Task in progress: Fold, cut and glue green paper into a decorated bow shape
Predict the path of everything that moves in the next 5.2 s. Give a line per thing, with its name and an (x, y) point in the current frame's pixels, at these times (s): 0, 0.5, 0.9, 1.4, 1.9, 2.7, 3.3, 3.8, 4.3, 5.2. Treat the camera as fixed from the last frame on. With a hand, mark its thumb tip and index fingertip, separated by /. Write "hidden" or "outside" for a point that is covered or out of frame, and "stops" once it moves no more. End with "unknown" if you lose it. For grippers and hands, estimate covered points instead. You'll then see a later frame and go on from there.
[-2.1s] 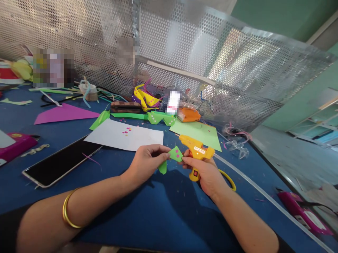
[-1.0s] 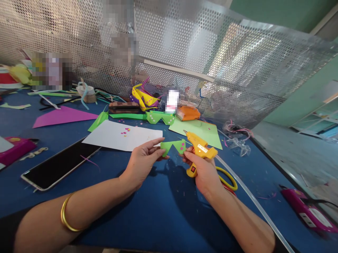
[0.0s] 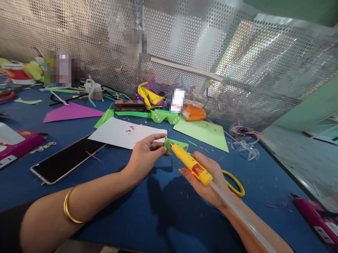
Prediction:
green paper bow with pink dots: (175, 143) (174, 143) (174, 143) (174, 143) (174, 143) (174, 143) (172, 143) (168, 135) (164, 130) (123, 91)
yellow hot glue gun: (192, 164) (192, 164) (192, 164) (192, 164) (192, 164) (191, 164) (210, 145) (245, 140) (251, 145) (250, 148)
left hand: (171, 147)/(168, 135) (171, 147)/(167, 135) (171, 147)/(167, 135) (170, 147)/(167, 135) (171, 147)/(167, 135) (170, 147)/(166, 135) (168, 145)/(163, 135) (165, 137)/(160, 129) (161, 131)/(154, 125) (116, 97)/(111, 93)
right hand: (180, 168)/(195, 172) (180, 167)/(195, 172) (180, 167)/(196, 172) (179, 167)/(195, 172) (179, 167)/(195, 172) (180, 167)/(196, 171) (196, 148)/(201, 152) (241, 145)/(246, 146) (244, 144)/(251, 149) (140, 129)/(138, 130)

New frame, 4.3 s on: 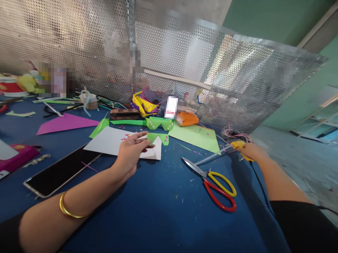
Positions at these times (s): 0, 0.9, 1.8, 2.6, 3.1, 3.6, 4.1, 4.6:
green paper bow with pink dots: (158, 138) (119, 104) (118, 105) (123, 108) (136, 119) (152, 136) (157, 140) (160, 139)
left hand: (156, 139)/(149, 134) (112, 110)/(107, 106) (113, 111)/(108, 106) (118, 113)/(114, 109) (131, 122)/(129, 119) (152, 139)/(143, 138) (160, 146)/(161, 146) (160, 144)/(160, 145)
right hand: (234, 146)/(241, 151) (135, 137)/(134, 139) (128, 138)/(126, 138) (130, 137)/(130, 136) (139, 143)/(141, 141) (160, 143)/(161, 140) (162, 142)/(159, 142) (164, 140)/(161, 138)

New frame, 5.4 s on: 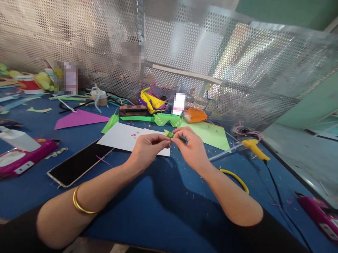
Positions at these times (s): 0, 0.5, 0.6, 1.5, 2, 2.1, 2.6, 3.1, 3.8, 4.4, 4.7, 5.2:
green paper bow with pink dots: (172, 135) (174, 140) (174, 140) (172, 142) (172, 143) (173, 143) (175, 144) (172, 148) (173, 148) (178, 143) (176, 138) (175, 136)
small pink paper dot: hidden hidden hidden hidden hidden hidden (171, 140) hidden hidden (170, 138) (167, 134) (166, 132)
left hand: (172, 142)/(173, 142) (172, 144)/(170, 144) (173, 144)/(170, 144) (171, 143)/(170, 136) (171, 144)/(171, 137) (171, 144)/(171, 136) (173, 143)/(171, 137) (171, 138)/(169, 136) (171, 137)/(170, 136) (173, 145)/(171, 148) (172, 143)/(170, 144) (169, 140)/(168, 141)
right hand: (173, 137)/(175, 141) (174, 137)/(176, 141) (174, 138)/(177, 142) (173, 138)/(175, 142) (173, 139)/(176, 141) (173, 139)/(175, 141) (176, 137)/(177, 135) (173, 142)/(175, 138) (174, 143)/(175, 139) (192, 130)/(191, 128) (252, 147)/(257, 145) (253, 148)/(255, 146)

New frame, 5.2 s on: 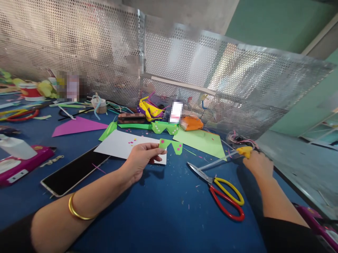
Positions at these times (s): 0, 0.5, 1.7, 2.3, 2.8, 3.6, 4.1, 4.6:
green paper bow with pink dots: (171, 145) (171, 144) (175, 150) (175, 150) (175, 150) (174, 150) (172, 150) (176, 154)
yellow hot glue gun: (245, 151) hidden (191, 170) (191, 169) (191, 169) (190, 169) (196, 165) (208, 164)
small pink paper dot: (162, 141) (162, 142) (169, 148) (169, 147) (168, 148) (168, 148) (169, 148) (169, 150)
left hand: (166, 149)/(164, 149) (169, 151)/(166, 150) (172, 156)/(170, 154) (171, 156)/(170, 154) (170, 156)/(170, 154) (171, 156)/(170, 154) (170, 156)/(169, 155) (171, 158)/(170, 157)

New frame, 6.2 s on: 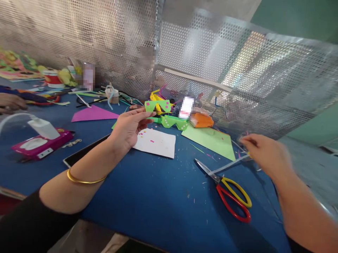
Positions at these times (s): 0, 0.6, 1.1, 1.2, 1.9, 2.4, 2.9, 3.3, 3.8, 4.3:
green paper bow with pink dots: (157, 105) (129, 104) (134, 107) (135, 107) (136, 109) (141, 113) (176, 144) (181, 142) (176, 142) (177, 143)
small pink paper dot: (148, 105) (118, 106) (123, 107) (124, 108) (125, 109) (130, 112) (172, 140) (179, 139) (177, 140) (175, 141)
left hand: (153, 113)/(151, 111) (126, 113)/(123, 111) (131, 115)/(129, 115) (132, 116)/(129, 115) (133, 116)/(131, 116) (137, 119)/(136, 120) (173, 147)/(172, 148) (180, 147)/(178, 148) (177, 147)/(176, 149) (177, 148)/(176, 149)

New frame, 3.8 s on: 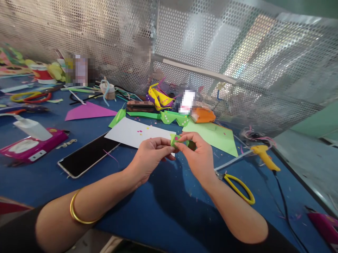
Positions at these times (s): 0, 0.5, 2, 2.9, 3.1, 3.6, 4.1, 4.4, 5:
small pink paper dot: (178, 138) (176, 140) (175, 143) hidden hidden (167, 139) (168, 139) (168, 139) hidden
left hand: (178, 147)/(177, 147) (178, 148)/(177, 148) (179, 147)/(176, 152) (177, 143)/(174, 152) (176, 140)/(175, 152) (172, 140)/(169, 148) (172, 138)/(170, 147) (170, 137)/(166, 135) (174, 144)/(170, 137)
right hand: (178, 142)/(179, 142) (182, 140)/(182, 137) (179, 143)/(180, 141) (179, 143)/(180, 141) (180, 142)/(181, 140) (198, 131)/(195, 131) (187, 141)/(184, 145) (188, 141)/(185, 144) (185, 143)/(180, 141)

